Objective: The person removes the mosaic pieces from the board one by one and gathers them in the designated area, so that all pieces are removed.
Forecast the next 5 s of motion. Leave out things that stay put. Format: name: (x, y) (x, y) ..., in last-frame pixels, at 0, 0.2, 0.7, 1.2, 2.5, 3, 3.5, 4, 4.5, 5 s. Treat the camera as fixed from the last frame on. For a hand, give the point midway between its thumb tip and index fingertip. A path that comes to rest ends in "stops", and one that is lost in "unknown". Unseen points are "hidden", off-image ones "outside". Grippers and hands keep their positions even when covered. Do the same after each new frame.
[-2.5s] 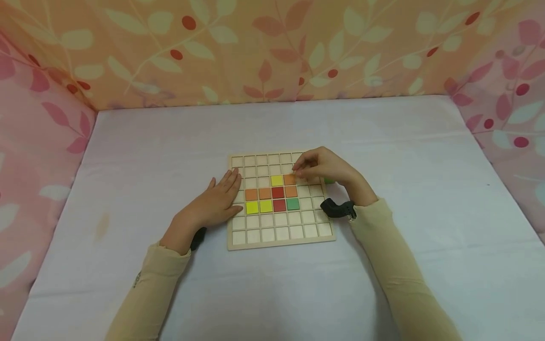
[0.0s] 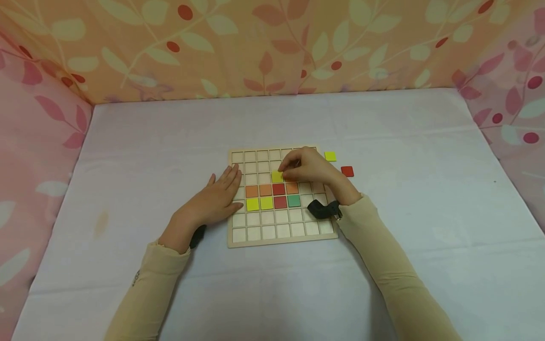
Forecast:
yellow square mosaic tile: (278, 177) (278, 177) (277, 178) (277, 178) (287, 173) (290, 170) (306, 167) (316, 163) (326, 157) (326, 158)
right hand: (280, 174) (279, 174) (279, 175) (279, 175) (289, 168) (293, 165) (309, 163) (321, 158) (330, 154) (330, 154)

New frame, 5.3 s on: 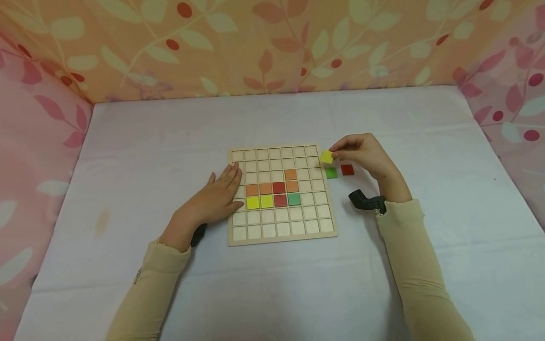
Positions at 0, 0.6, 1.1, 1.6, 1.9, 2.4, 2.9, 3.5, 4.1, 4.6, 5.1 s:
yellow square mosaic tile: (327, 156) (328, 157) (331, 155) (331, 154) (331, 155) (332, 154) (333, 154) (334, 154) (337, 152) (340, 153) (347, 153)
right hand: (331, 152) (333, 152) (335, 151) (336, 151) (336, 151) (337, 150) (338, 150) (340, 149) (342, 149) (345, 148) (351, 148)

